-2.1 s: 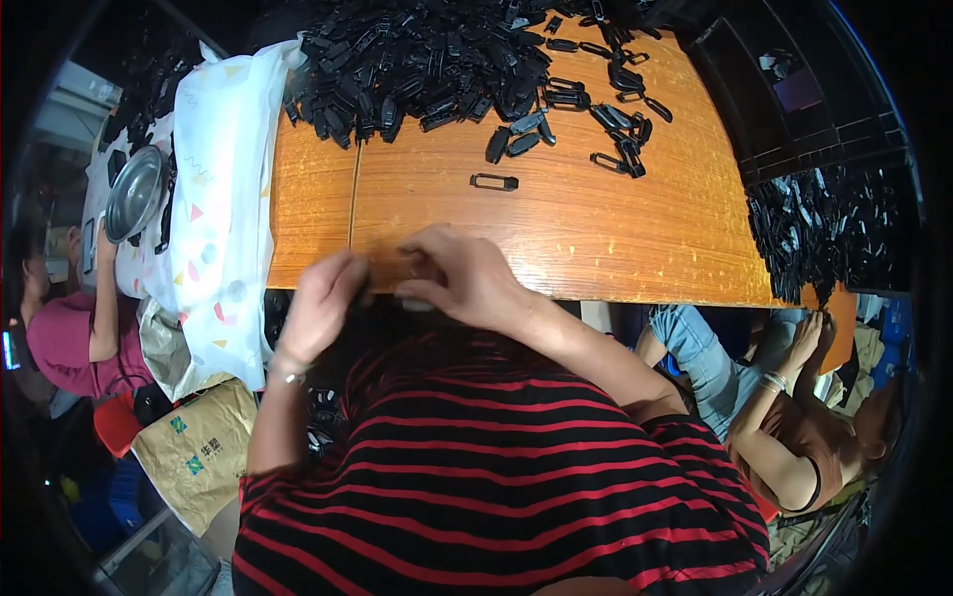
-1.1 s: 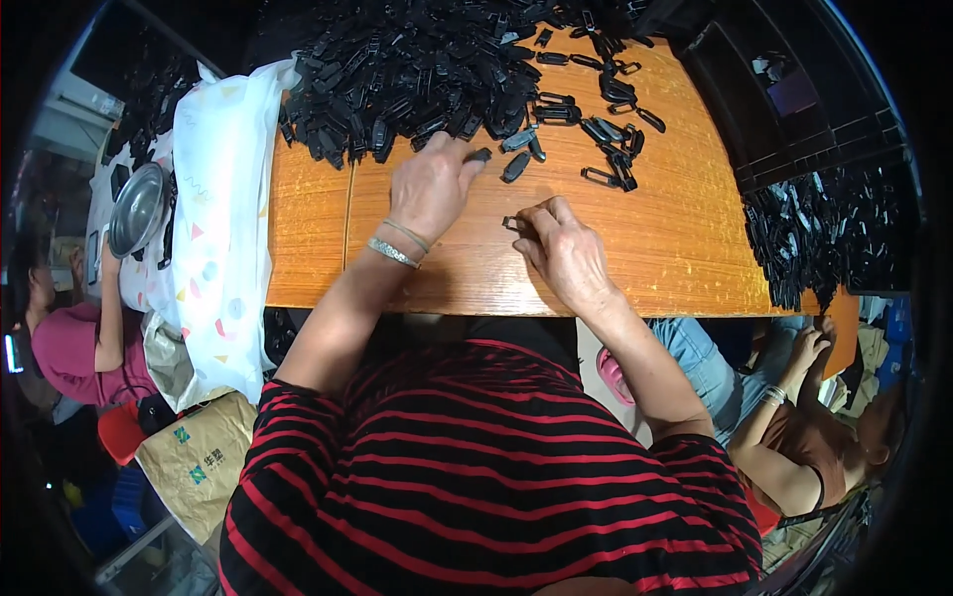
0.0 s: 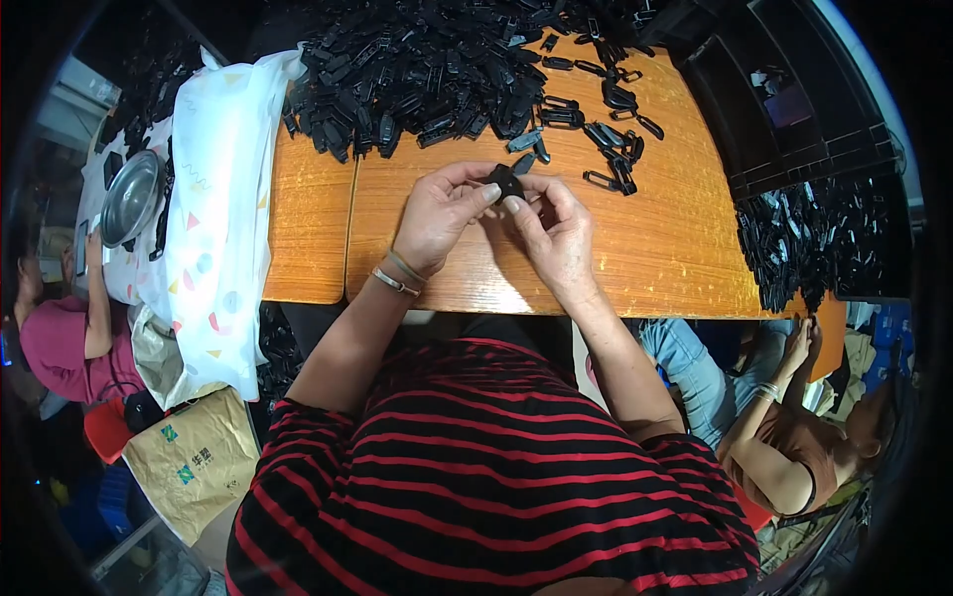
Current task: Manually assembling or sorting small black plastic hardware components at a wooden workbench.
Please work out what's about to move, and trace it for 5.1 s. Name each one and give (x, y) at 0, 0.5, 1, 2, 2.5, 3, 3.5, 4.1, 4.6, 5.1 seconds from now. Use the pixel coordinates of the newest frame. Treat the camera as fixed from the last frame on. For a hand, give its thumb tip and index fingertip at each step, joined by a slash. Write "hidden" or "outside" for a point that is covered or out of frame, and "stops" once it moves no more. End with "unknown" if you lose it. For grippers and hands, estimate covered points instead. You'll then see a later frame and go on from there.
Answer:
black plastic buckle frame: (511, 185) (512, 186) (498, 205) hidden hidden hidden hidden hidden hidden hidden
black plastic clip insert: (499, 179) (497, 182) (491, 198) hidden hidden hidden hidden hidden hidden hidden
black plastic buckle frame: (602, 180) (602, 180) (602, 180) (577, 183) (551, 209) (544, 186) (532, 198) (499, 243) hidden hidden
black plastic clip insert: (523, 164) (523, 164) (523, 164) (523, 164) (519, 181) (532, 183) (523, 191) (498, 240) hidden hidden
black plastic buckle frame: hidden hidden hidden hidden hidden hidden hidden (631, 175) (624, 170) (580, 170)
left hand: (493, 191)/(499, 170) (490, 195)/(496, 171) (488, 203)/(501, 191) (513, 162)/(522, 160) (512, 189)/(512, 173) (522, 190)/(527, 175) (512, 201)/(519, 180) (487, 205)/(502, 231) (293, 340)/(283, 335) (480, 180)/(480, 164)
right hand: (513, 199)/(516, 179) (508, 202)/(514, 181) (494, 223)/(511, 194) (581, 188)/(578, 177) (551, 213)/(558, 196) (541, 197)/(548, 181) (525, 212)/(534, 195) (464, 248)/(490, 205) (611, 182)/(625, 170) (560, 171)/(578, 165)

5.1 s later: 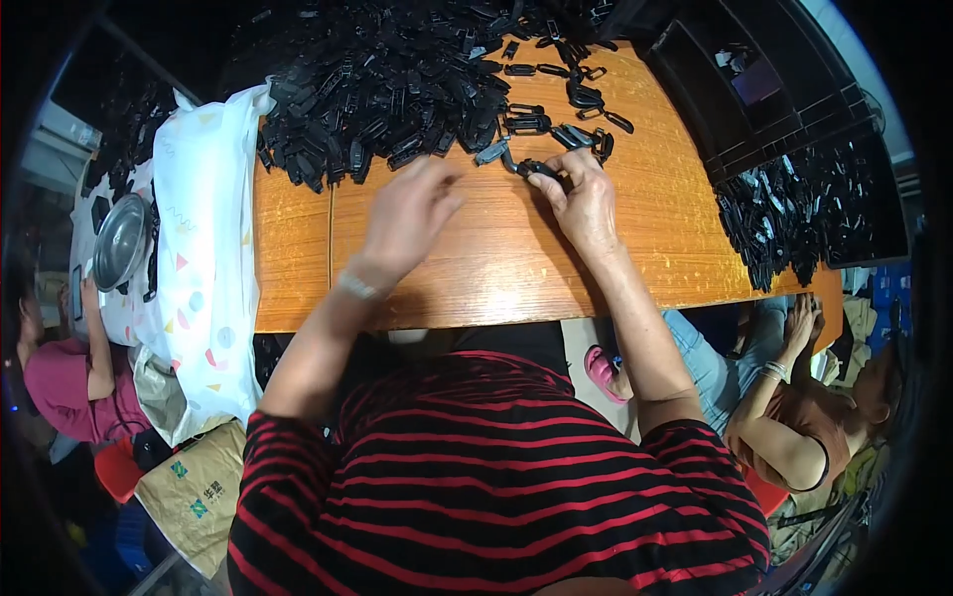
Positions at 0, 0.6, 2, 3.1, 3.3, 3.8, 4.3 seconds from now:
black plastic buckle frame: (548, 176) (512, 236) (478, 204) (482, 232) (488, 228) hidden hidden
black plastic clip insert: hidden (473, 176) (464, 196) (481, 228) (484, 226) hidden hidden
black plastic buckle frame: (532, 168) (537, 176) (537, 176) (537, 176) (537, 176) (525, 170) (533, 201)
left hand: (454, 196)/(452, 180) (471, 178)/(473, 166) (459, 201)/(466, 183) (468, 205)/(492, 215) (484, 199)/(500, 216) (487, 159)/(478, 153) (489, 170)/(481, 159)
right hand: (533, 178)/(550, 170) (518, 238)/(517, 220) (485, 213)/(486, 194) (466, 243)/(489, 212) (470, 239)/(490, 215) (528, 181)/(535, 165) (534, 206)/(548, 190)

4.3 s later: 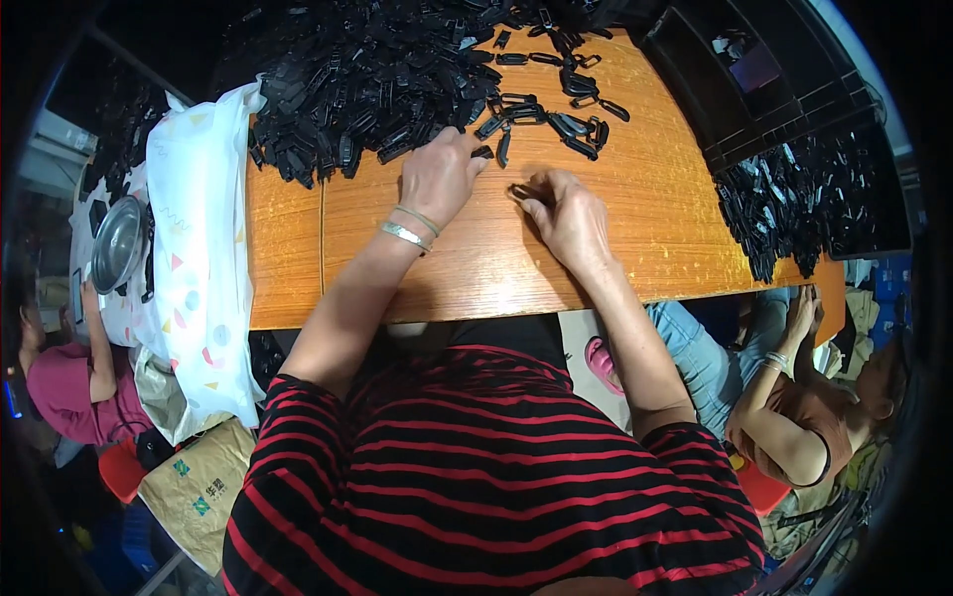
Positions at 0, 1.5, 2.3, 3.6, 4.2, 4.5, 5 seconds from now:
black plastic buckle frame: (527, 192) (498, 203) (344, 292) hidden hidden hidden hidden
black plastic clip insert: (481, 152) (489, 197) (344, 292) hidden hidden hidden hidden
black plastic clip insert: (503, 149) (503, 149) (503, 149) (474, 167) (461, 171) (462, 177) (466, 204)
black plastic buckle frame: hidden hidden hidden (500, 160) (480, 175) (477, 183) (472, 208)
left hand: (482, 161)/(474, 150) (491, 209)/(496, 185) (351, 263)/(353, 287) (481, 181)/(474, 158) (458, 182)/(462, 156) (464, 191)/(467, 156) (467, 210)/(477, 196)
right hand: (529, 197)/(542, 180) (493, 219)/(505, 192) (482, 194)/(493, 172) (504, 169)/(512, 150) (480, 186)/(487, 168) (478, 199)/(484, 181) (473, 218)/(486, 185)

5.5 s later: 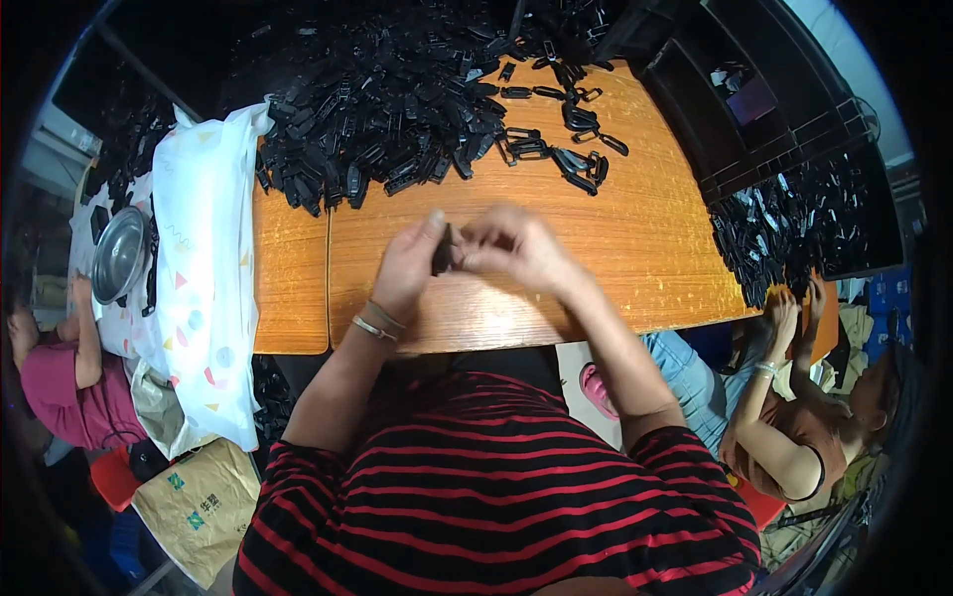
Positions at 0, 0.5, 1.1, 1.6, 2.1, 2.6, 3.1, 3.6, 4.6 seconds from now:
black plastic buckle frame: hidden (464, 212) (446, 244) stops
black plastic buckle frame: hidden (484, 199) (477, 222) (480, 222) (480, 222) (482, 220) (418, 225) (418, 226) (374, 331)
black plastic clip insert: hidden hidden hidden (374, 248) (389, 252) (376, 265) (396, 232) (398, 225) (368, 330)
black plastic clip insert: hidden hidden (459, 192) (449, 211) stops
left hand: (442, 218)/(459, 240) (436, 220)/(442, 222) (440, 191)/(460, 176) (383, 238)/(387, 212) (393, 258)/(390, 237) (386, 267)/(380, 253) (411, 248)/(407, 229) (392, 234)/(399, 212) (351, 307)/(372, 326)
right hand: (473, 243)/(483, 217) (501, 197)/(490, 175) (497, 229)/(497, 213) (497, 228)/(497, 217) (494, 230)/(492, 220) (493, 223)/(483, 207) (428, 243)/(428, 224) (420, 242)/(423, 221) (370, 345)/(366, 301)

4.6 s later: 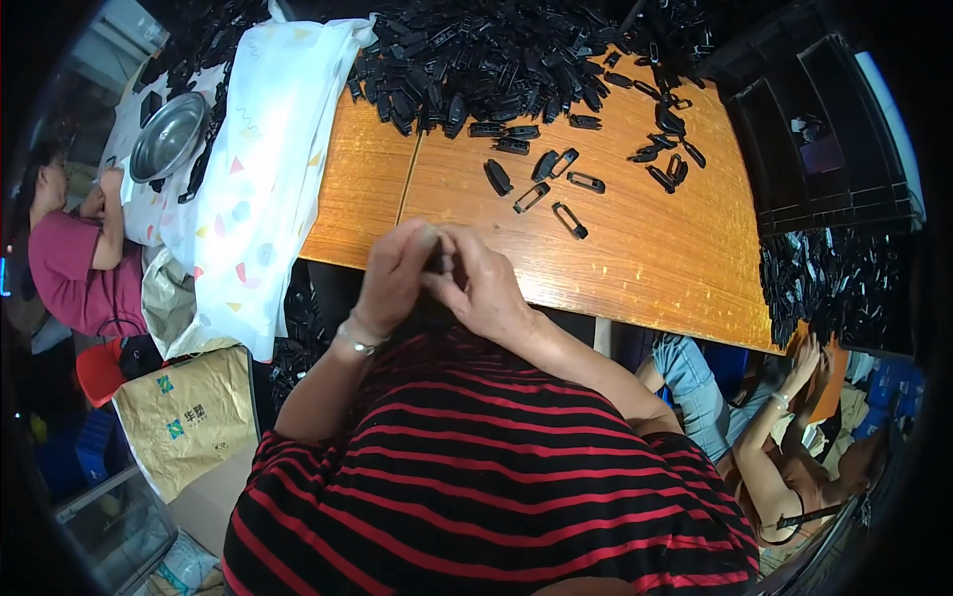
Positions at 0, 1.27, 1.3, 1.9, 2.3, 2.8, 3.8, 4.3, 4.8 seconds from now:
black plastic buckle frame: (569, 219) (569, 219) (569, 219) (569, 219) (569, 219) (564, 223) (572, 195) (565, 200) (539, 235)
black plastic clip insert: (497, 177) (521, 182) (521, 181) (521, 203) hidden hidden hidden hidden hidden
black plastic clip insert: (545, 164) (545, 164) (545, 164) (545, 164) (545, 164) (550, 157) (555, 183) (553, 192) (533, 232)
left hand: (427, 228)/(439, 255) (513, 192)/(522, 175) (513, 193)/(522, 174) (520, 210)/(529, 192) (501, 211)/(509, 232) (551, 174)/(541, 156) (550, 193)/(555, 178) (543, 203)/(551, 184) (529, 208)/(541, 220)
right hand: (433, 273)/(443, 227) (533, 199)/(543, 182) (533, 199)/(542, 183) (521, 220)/(540, 196) (486, 246)/(508, 216) (560, 238)/(578, 228) (565, 208)/(573, 186) (560, 215)/(564, 195) (509, 244)/(534, 207)

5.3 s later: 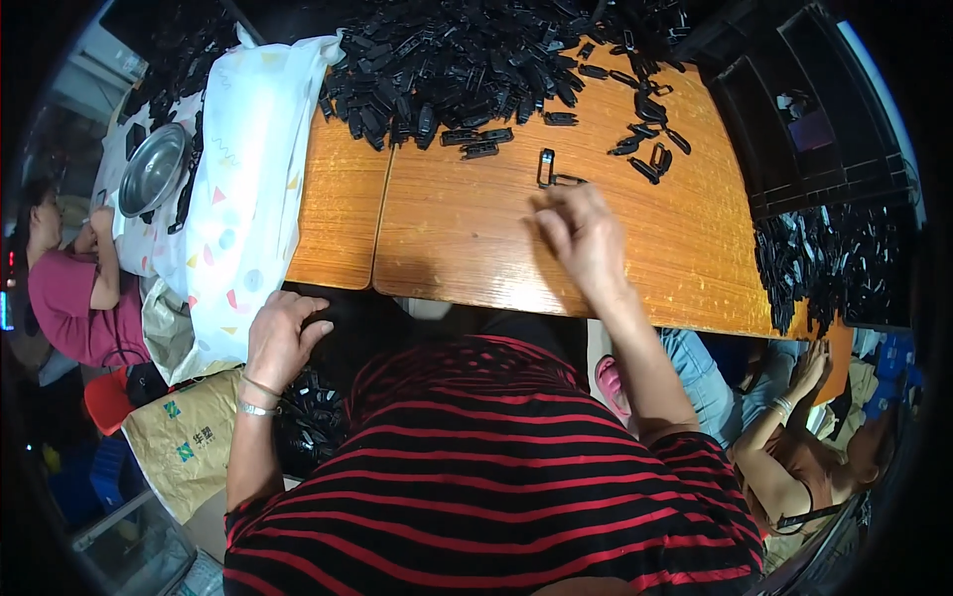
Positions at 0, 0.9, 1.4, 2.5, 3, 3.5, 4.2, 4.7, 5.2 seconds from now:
black plastic buckle frame: (545, 167) (545, 167) (545, 167) (545, 167) (563, 157) (543, 167) (538, 170) (527, 187) hidden
black plastic buckle frame: (569, 180) (537, 184) (521, 182) hidden hidden hidden hidden hidden hidden
black plastic clip insert: (478, 150) (500, 164) (507, 179) hidden hidden hidden hidden hidden hidden
black plastic clip insert: (496, 134) (496, 134) (496, 134) (496, 134) (509, 146) (529, 157) (525, 163) (520, 181) hidden
left hand: (329, 312)/(327, 303) (493, 174)/(489, 152) (501, 190)/(505, 169) (507, 164)/(496, 167) (512, 153)/(495, 137) (529, 170)/(526, 157) (520, 177)/(524, 156) (522, 188)/(535, 181) (439, 232)/(435, 249)
right hand: (540, 216)/(546, 193) (533, 203)/(544, 191) (521, 200)/(529, 185) (516, 196)/(533, 181) (552, 158)/(563, 148) (536, 179)/(548, 159) (533, 185)/(538, 167) (517, 208)/(535, 179) (456, 255)/(462, 223)

